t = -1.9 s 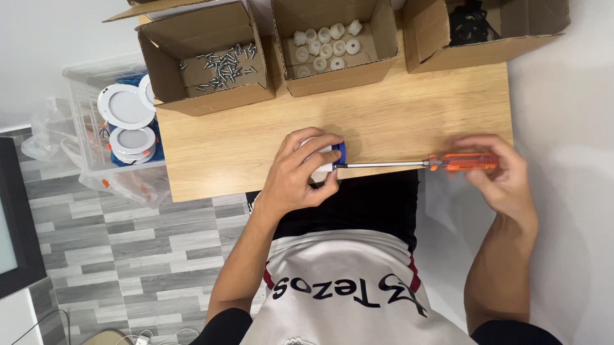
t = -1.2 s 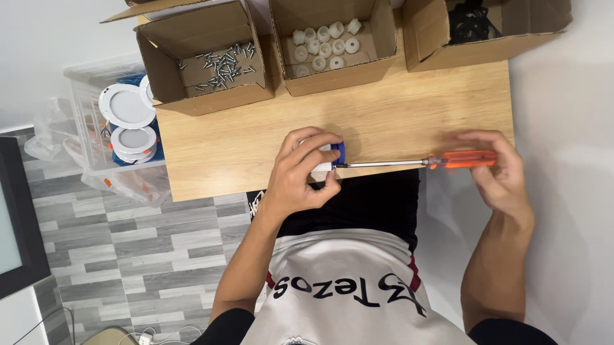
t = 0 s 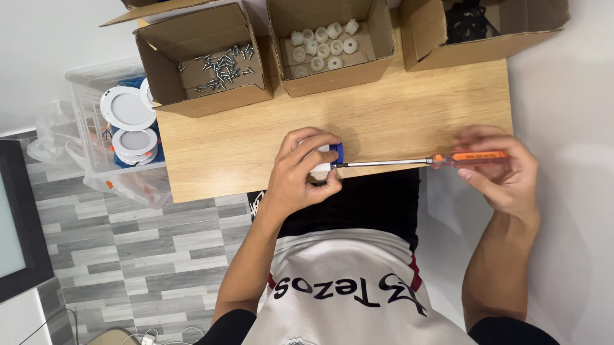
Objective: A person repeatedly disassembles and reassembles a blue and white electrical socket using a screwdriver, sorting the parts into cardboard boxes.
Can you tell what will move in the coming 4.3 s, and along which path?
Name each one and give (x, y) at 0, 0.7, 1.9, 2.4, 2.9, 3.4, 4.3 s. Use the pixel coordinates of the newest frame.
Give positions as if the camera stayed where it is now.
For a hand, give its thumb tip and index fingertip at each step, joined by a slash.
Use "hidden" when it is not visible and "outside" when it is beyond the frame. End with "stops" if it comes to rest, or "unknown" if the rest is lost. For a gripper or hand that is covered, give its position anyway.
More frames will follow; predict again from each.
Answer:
orange-handled screwdriver: (430, 161) (430, 161) (463, 154) (451, 145) (440, 155) (449, 164) (436, 169)
white socket housing: (321, 158) (320, 158) (310, 159) (311, 158) (315, 144) (325, 153) (322, 153)
blue socket with flip lid: (337, 154) (337, 154) (332, 158) (333, 157) (333, 140) (341, 149) (340, 150)
small silver screw: (336, 166) (335, 164) (242, 83) hidden hidden hidden hidden
left hand: (332, 164)/(333, 159) (332, 163)/(333, 160) (246, 84)/(232, 93) (336, 186)/(325, 130) (340, 156)/(329, 136) (343, 166)/(342, 153) (331, 167)/(341, 155)
right hand: (461, 173)/(475, 150) (477, 165)/(471, 141) (496, 170)/(519, 171) (496, 158)/(503, 148) (486, 159)/(491, 153) (496, 164)/(498, 157) (480, 170)/(485, 162)

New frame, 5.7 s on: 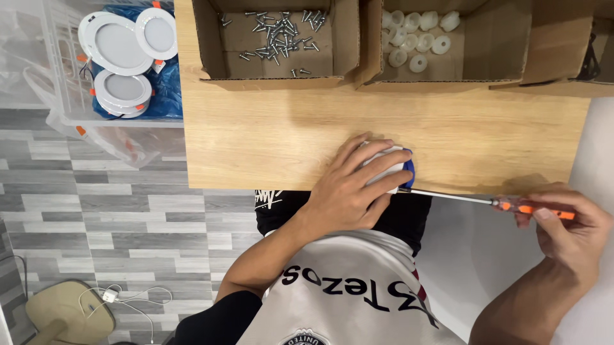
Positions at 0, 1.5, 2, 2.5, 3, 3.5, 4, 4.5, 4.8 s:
orange-handled screwdriver: (493, 202) (487, 200) (484, 195) (485, 199) (484, 195) (490, 198) (498, 212) (528, 179) (508, 164)
blue socket with flip lid: (408, 171) (411, 184) (408, 182) (407, 179) (405, 177) (404, 176) (403, 172) (405, 173) (409, 176)
small silver screw: (400, 191) (391, 179) (386, 174) (388, 178) (386, 177) (387, 182) (391, 181) (413, 203) (342, 115)
left hand: (386, 182)/(409, 177) (398, 203)/(414, 192) (396, 200)/(412, 193) (398, 196)/(410, 189) (398, 195)/(407, 191) (399, 195)/(403, 193) (398, 193)/(403, 199) (411, 202)/(413, 204) (340, 120)/(334, 121)
right hand: (538, 211)/(535, 197) (514, 223)/(543, 206) (518, 215)/(533, 213) (528, 208)/(529, 203) (546, 196)/(539, 201) (536, 218)/(544, 186) (531, 241)/(548, 256) (556, 207)/(572, 221) (528, 184)/(554, 191)

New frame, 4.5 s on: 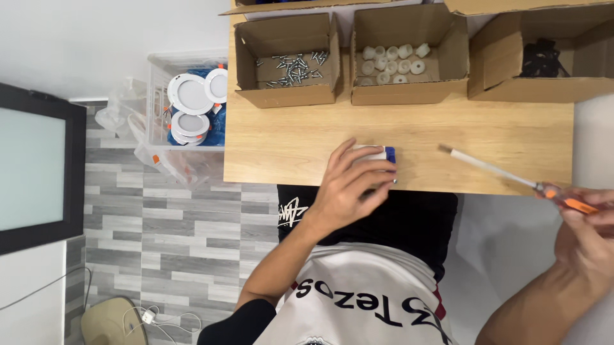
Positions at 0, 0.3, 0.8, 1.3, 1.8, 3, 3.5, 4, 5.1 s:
orange-handled screwdriver: (533, 185) (506, 168) (478, 156) (476, 149) (476, 149) (476, 149) (476, 149) (476, 149) (463, 166)
white socket housing: (369, 162) (373, 162) (373, 162) (379, 162) (353, 143) (343, 137) stops
blue socket with flip lid: (390, 160) (394, 163) (394, 163) (397, 162) (398, 162) (416, 164) (415, 162) (432, 165) (375, 166)
black rubber gasket: hidden hidden hidden hidden (392, 160) (410, 163) (579, 60) hidden hidden
small silver screw: (393, 180) (322, 99) hidden hidden hidden hidden hidden hidden hidden
left hand: (393, 181)/(392, 180) (322, 103)/(317, 103) (336, 119)/(331, 116) (388, 156)/(392, 136) (357, 136)/(362, 123) (411, 157)/(417, 154) (558, 59)/(550, 67) (500, 146)/(494, 121) (361, 168)/(388, 137)
right hand: (568, 212)/(586, 225) (529, 186)/(555, 190) (499, 168)/(516, 164) (388, 189)/(407, 137) (391, 181)/(404, 141) (401, 186)/(432, 144) (406, 181)/(435, 145) (398, 186)/(435, 142) (462, 177)/(466, 162)

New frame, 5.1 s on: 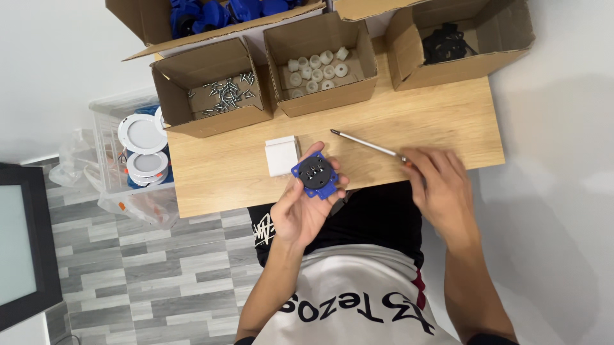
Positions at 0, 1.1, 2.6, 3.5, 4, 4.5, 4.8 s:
orange-handled screwdriver: (398, 156) (360, 219) (361, 225) (363, 231) (390, 225) (399, 212) (391, 213)
blue socket with flip lid: (316, 174) (318, 165) (324, 163) (329, 162) (328, 167) (344, 184) (343, 184)
left hand: (299, 181)/(322, 145) (300, 157)/(318, 147) (305, 153)/(324, 147) (312, 152)/(329, 144) (308, 164)/(336, 143) (336, 206)/(336, 164) (317, 182)/(344, 151)
right hand: (400, 167)/(400, 152) (365, 248)/(361, 217) (368, 252)/(362, 219) (372, 252)/(364, 219) (383, 238)/(383, 225) (392, 214)/(388, 212) (380, 213)/(383, 209)

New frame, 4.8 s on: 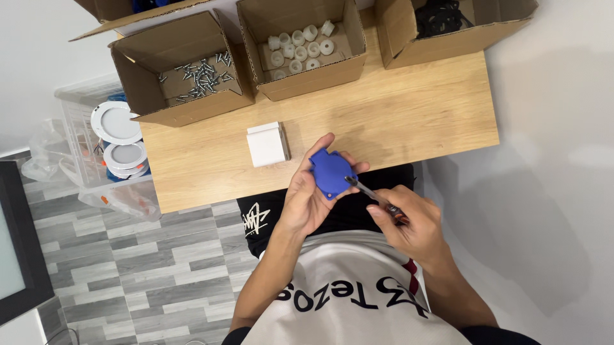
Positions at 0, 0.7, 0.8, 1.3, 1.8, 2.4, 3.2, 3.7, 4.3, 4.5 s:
orange-handled screwdriver: (383, 202) (356, 208) (361, 199) (368, 192) (394, 148) (387, 143) (385, 141) (384, 142) (382, 146) (382, 150)
blue socket with flip lid: (332, 173) (334, 178) (334, 180) (335, 188) stops
left hand: (304, 172)/(332, 137) (309, 161)/(341, 141) (308, 161)/(342, 141) (297, 163)/(351, 157) (310, 165)/(367, 174) (310, 165)/(366, 176) (305, 167)/(363, 167) stops
right hand: (370, 202)/(374, 198) (341, 202)/(332, 183) (341, 199)/(338, 173) (332, 208)/(342, 168) (356, 157)/(366, 145) (355, 145)/(362, 146) (353, 146)/(360, 145) (352, 149)/(360, 147) (350, 154)/(357, 149) (350, 161)/(358, 153)

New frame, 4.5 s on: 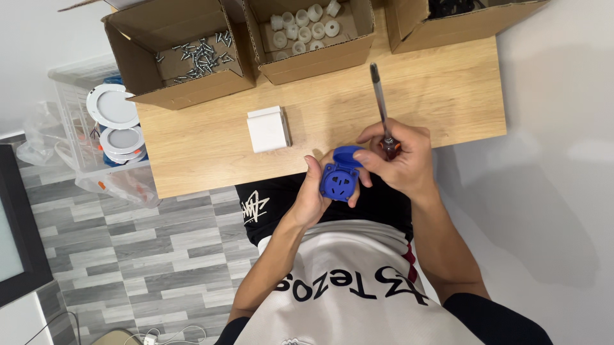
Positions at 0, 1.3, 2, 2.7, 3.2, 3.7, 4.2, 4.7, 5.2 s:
orange-handled screwdriver: (388, 138) (376, 168) (382, 146) (383, 115) (390, 126) (381, 117) stops
white socket housing: (269, 129) (269, 129) (269, 129) (269, 129) (269, 129) (326, 190) (352, 260) (346, 262) (343, 261)
blue socket with flip lid: (340, 180) (335, 186) (321, 177) hidden hidden hidden hidden hidden hidden
left hand: (305, 154)/(364, 155) (353, 210)/(336, 155) (345, 198)/(322, 158) unknown
right hand: (354, 150)/(362, 141) (351, 183)/(350, 162) (385, 163)/(374, 133) (380, 122)/(377, 108) (389, 128)/(386, 119) (384, 120)/(380, 112) (277, 158)/(271, 135) (262, 150)/(252, 128) (304, 173)/(297, 176)

